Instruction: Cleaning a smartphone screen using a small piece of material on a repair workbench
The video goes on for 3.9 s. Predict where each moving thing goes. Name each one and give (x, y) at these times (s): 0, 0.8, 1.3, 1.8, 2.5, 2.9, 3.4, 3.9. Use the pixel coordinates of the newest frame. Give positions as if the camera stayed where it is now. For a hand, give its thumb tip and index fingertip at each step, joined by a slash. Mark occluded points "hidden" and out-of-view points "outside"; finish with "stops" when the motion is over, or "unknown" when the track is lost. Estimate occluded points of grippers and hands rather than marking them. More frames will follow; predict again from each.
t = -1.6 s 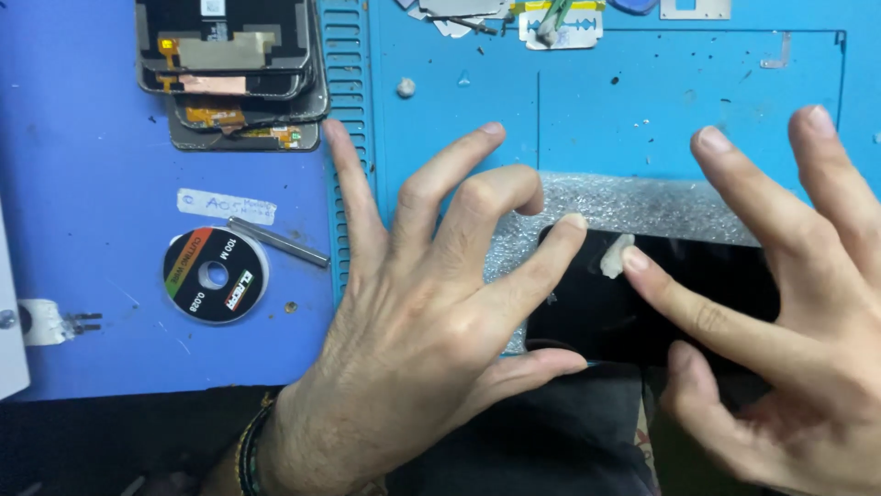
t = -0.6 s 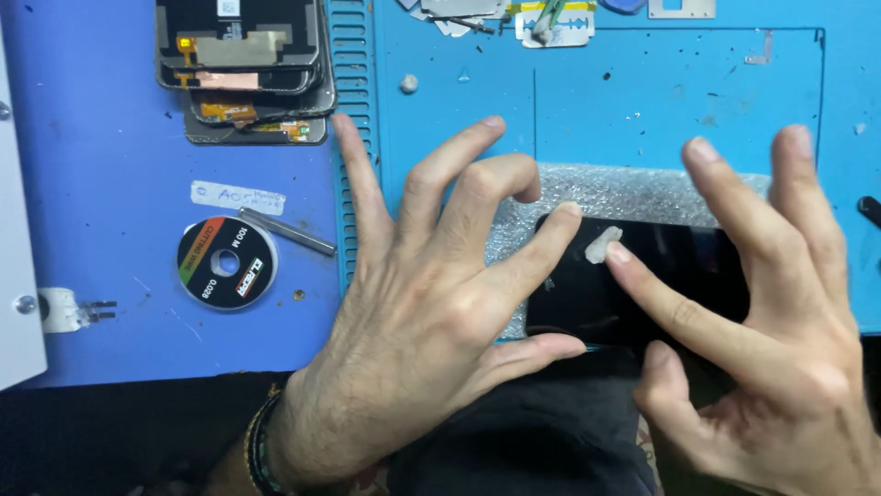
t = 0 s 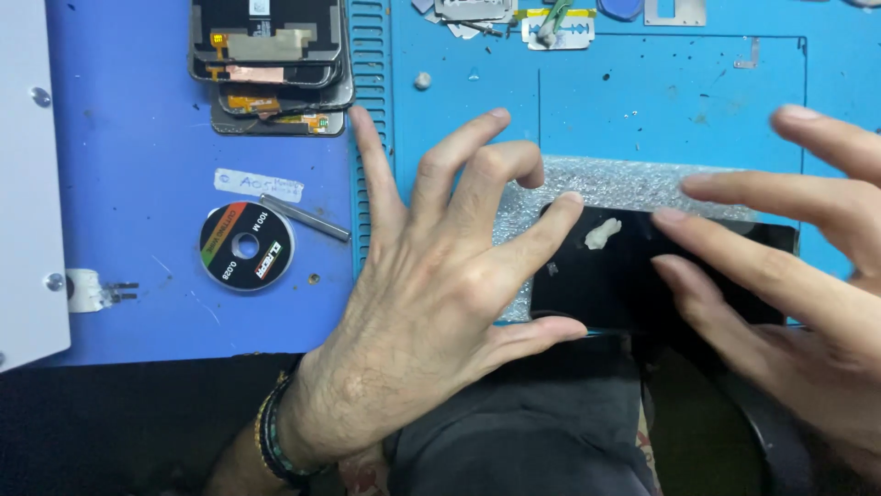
small whitish wad of adhesive: (603, 233) (614, 228) (591, 203) (582, 209) (591, 211) (604, 215) (605, 229) (620, 228)
right hand: (679, 256)/(665, 210) (628, 302)/(619, 240) (602, 263)/(592, 201) (616, 253)/(586, 196) (621, 274)/(595, 210) (656, 288)/(612, 222) (625, 223)/(609, 208) (643, 225)/(636, 223)

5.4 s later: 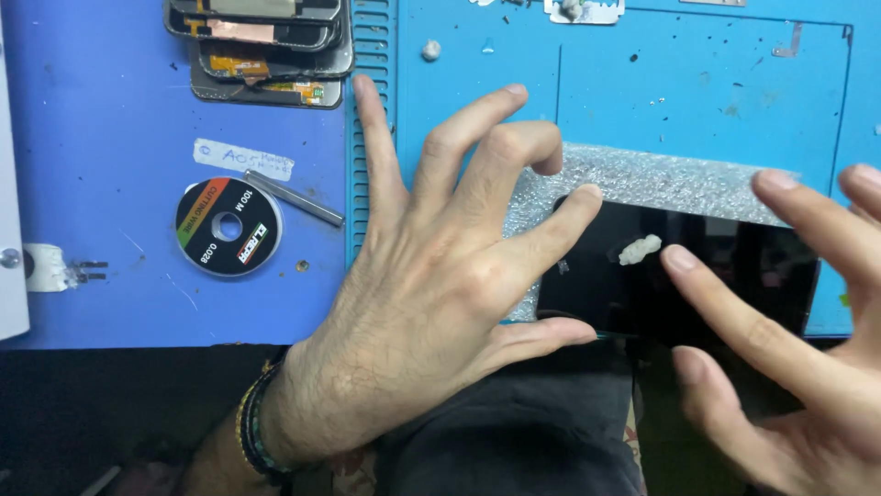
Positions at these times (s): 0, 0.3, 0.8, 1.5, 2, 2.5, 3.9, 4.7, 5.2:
small whitish wad of adhesive: (639, 249) (630, 242) (638, 250) (592, 280) (556, 258) (562, 269) (555, 283) (565, 254) (569, 267)
left hand: (586, 345)/(586, 197) (585, 342)/(580, 200) (590, 342)/(560, 222) (576, 354)/(534, 250) (573, 333)/(535, 233) (575, 326)/(531, 230) (576, 325)/(528, 231) (576, 325)/(526, 234) (572, 321)/(536, 221)
right hand: (701, 342)/(682, 254) (655, 315)/(633, 241) (697, 255)/(680, 236) (624, 319)/(608, 278) (605, 335)/(555, 261) (596, 348)/(563, 267) (567, 383)/(562, 271) (581, 329)/(557, 255) unknown

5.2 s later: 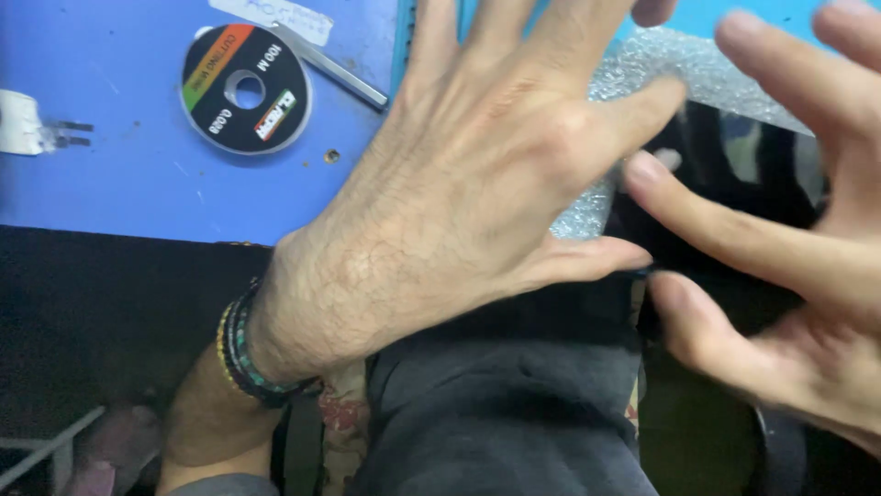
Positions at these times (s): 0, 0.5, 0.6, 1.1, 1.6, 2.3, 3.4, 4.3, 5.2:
small whitish wad of adhesive: (668, 177) (671, 193) (656, 163) (679, 196) (681, 202) (677, 205) (667, 173) (672, 182) (680, 188)
left hand: (646, 256)/(642, 109) (647, 268)/(657, 113) (647, 265)/(652, 121) (653, 264)/(654, 122) (652, 279)/(676, 103) (657, 270)/(656, 99) (645, 258)/(667, 109) (650, 262)/(675, 109) (653, 273)/(688, 98)

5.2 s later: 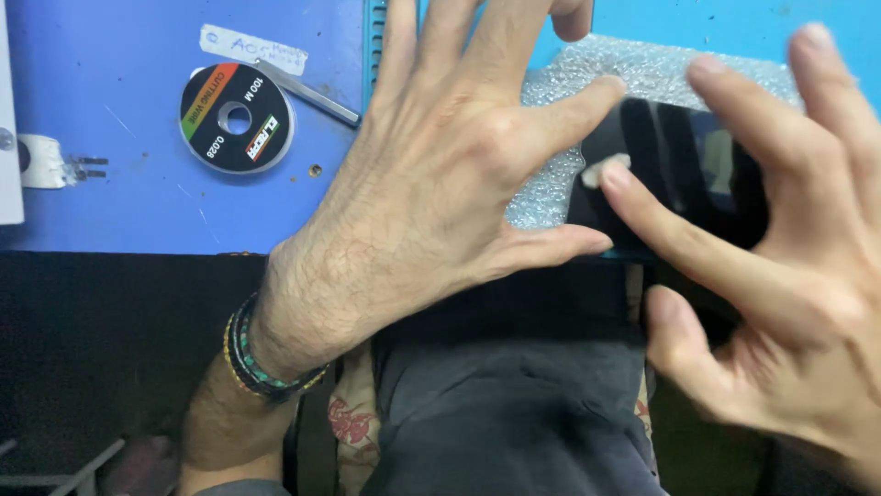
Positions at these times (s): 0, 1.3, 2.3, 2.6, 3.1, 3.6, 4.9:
small whitish wad of adhesive: (604, 171) (600, 174) (601, 176) (625, 183) (589, 157) hidden (600, 185)
left hand: (602, 251)/(595, 94) (597, 253)/(580, 104) (598, 254)/(571, 107) (603, 248)/(552, 116) (594, 243)/(557, 116) (593, 239)/(557, 120) (593, 248)/(567, 115)
right hand: (652, 280)/(611, 175) (629, 278)/(603, 174) unknown

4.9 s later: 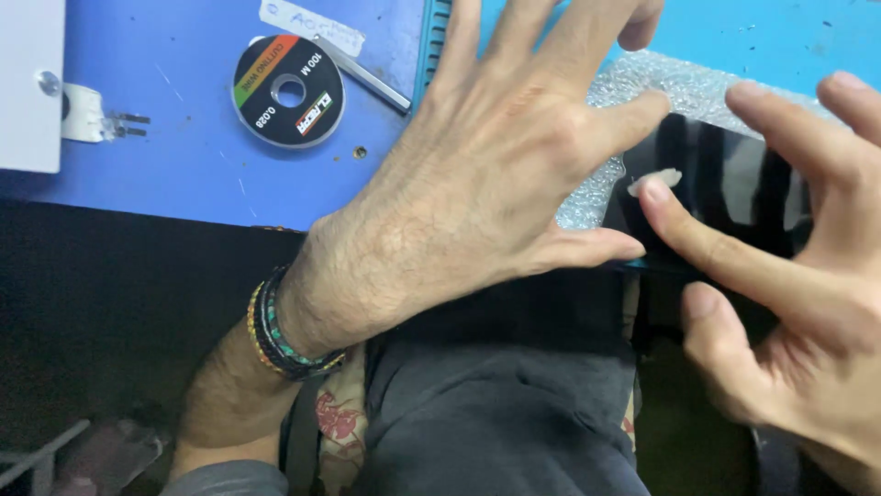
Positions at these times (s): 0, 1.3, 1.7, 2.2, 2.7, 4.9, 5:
small whitish wad of adhesive: (655, 182) (653, 162) (659, 170) (658, 163) (658, 160) (679, 180) (675, 176)
right hand: (691, 261)/(641, 179) (694, 265)/(643, 175) (712, 272)/(651, 177) (708, 259)/(646, 176) (686, 249)/(633, 176) unknown

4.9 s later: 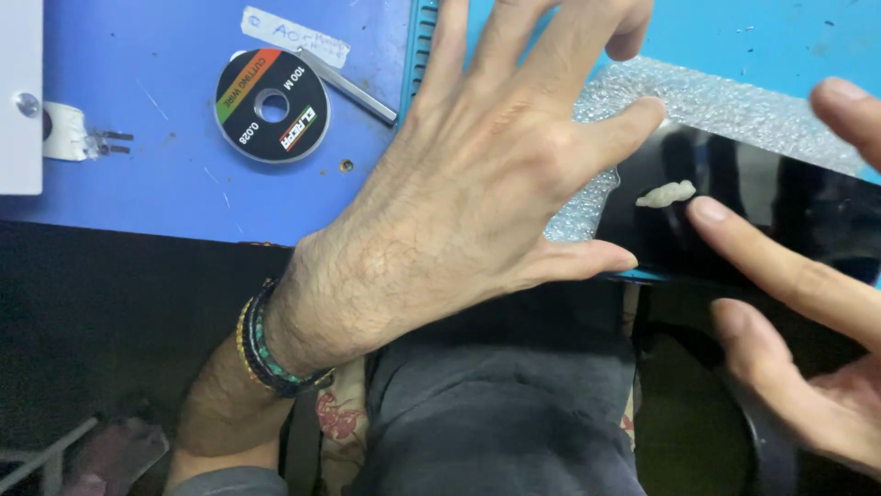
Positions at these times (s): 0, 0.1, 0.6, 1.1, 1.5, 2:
small whitish wad of adhesive: (666, 194) (662, 190) (645, 178) (779, 222) (865, 249) outside
left hand: (629, 265)/(610, 123) (629, 262)/(612, 121) (627, 267)/(642, 109) (648, 255)/(688, 104) (654, 255)/(721, 97) (723, 312)/outside

